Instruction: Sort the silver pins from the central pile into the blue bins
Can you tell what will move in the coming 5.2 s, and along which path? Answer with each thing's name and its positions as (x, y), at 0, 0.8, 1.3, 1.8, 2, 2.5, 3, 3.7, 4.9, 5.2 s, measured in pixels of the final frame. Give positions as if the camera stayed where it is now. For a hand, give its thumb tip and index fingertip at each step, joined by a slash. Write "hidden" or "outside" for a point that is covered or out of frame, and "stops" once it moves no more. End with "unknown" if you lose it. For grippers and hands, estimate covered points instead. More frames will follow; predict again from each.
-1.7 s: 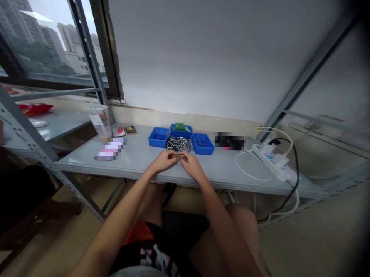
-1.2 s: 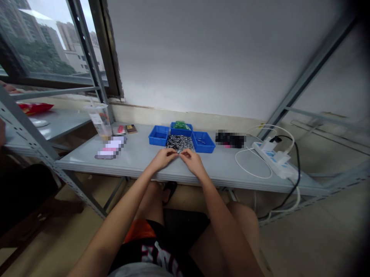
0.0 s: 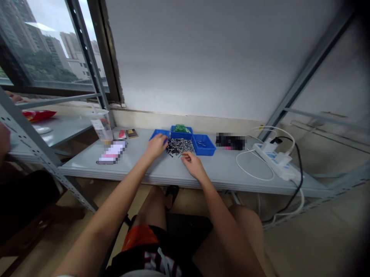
left hand: (168, 143)/(167, 141) (170, 164)/(174, 164) (171, 161)/(173, 161) (174, 160)/(176, 160) (174, 161)/(176, 161) (174, 160)/(176, 160) (174, 161)/(175, 161) (176, 164)/(176, 164) (172, 159)/(174, 159) (175, 160)/(177, 160)
right hand: (182, 158)/(181, 155) (177, 163)/(175, 161) (176, 164)/(175, 165) (179, 161)/(177, 162) (179, 161)/(178, 161) (179, 161)/(177, 161) (177, 161)/(176, 162) stops

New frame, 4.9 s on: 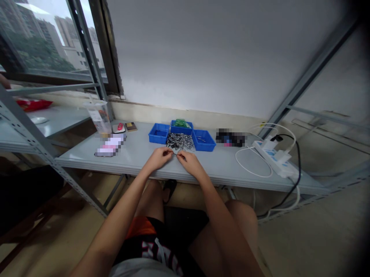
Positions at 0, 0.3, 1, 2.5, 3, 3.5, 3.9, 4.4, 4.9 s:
right hand: (178, 156)/(175, 157) (177, 158)/(174, 159) (178, 156)/(176, 157) (181, 154)/(180, 156) (181, 154)/(179, 152) (180, 154)/(177, 156) (178, 156)/(176, 158) (181, 153)/(179, 150) (181, 154)/(179, 155)

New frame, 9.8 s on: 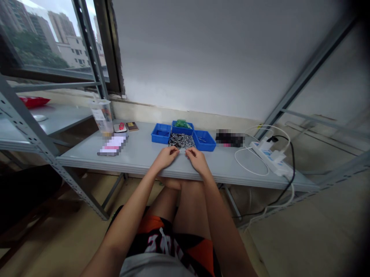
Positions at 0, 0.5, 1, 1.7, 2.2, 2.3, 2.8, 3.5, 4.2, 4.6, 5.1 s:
right hand: (187, 151)/(185, 153) (186, 151)/(185, 154) (186, 152)/(185, 153) (181, 157)/(179, 158) (186, 152)/(184, 152) stops

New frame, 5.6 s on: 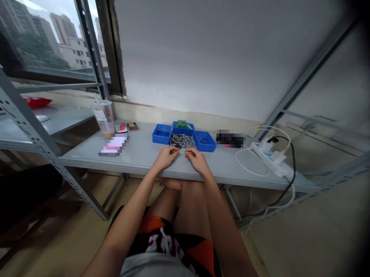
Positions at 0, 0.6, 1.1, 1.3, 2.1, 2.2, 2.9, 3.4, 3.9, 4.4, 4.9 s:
silver pin: (182, 151) (181, 152) (184, 154) (184, 153) (192, 125) (201, 126) hidden hidden hidden hidden hidden
left hand: (179, 152)/(180, 154) (179, 152)/(180, 153) (182, 156)/(182, 159) (182, 156)/(183, 158) (188, 125)/(189, 124) (197, 127)/(197, 124) (181, 150)/(178, 149) (178, 147)/(178, 148) (178, 149)/(179, 150) (178, 149)/(179, 150) (180, 144)/(180, 146)
right hand: (186, 153)/(185, 152) (184, 155)/(182, 156) (188, 151)/(186, 152) (188, 151)/(187, 151) (186, 153)/(185, 152) (187, 153)/(185, 152) (185, 154)/(184, 153) (186, 149)/(184, 149) (184, 150)/(183, 149) (184, 150)/(183, 149) (186, 145)/(184, 147)

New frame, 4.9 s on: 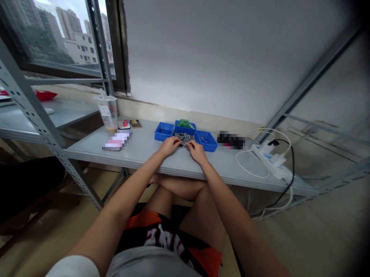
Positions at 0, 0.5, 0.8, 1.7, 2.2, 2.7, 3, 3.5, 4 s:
right hand: (188, 144)/(186, 146) (185, 148)/(184, 152) (181, 153)/(180, 154) (184, 149)/(182, 149) stops

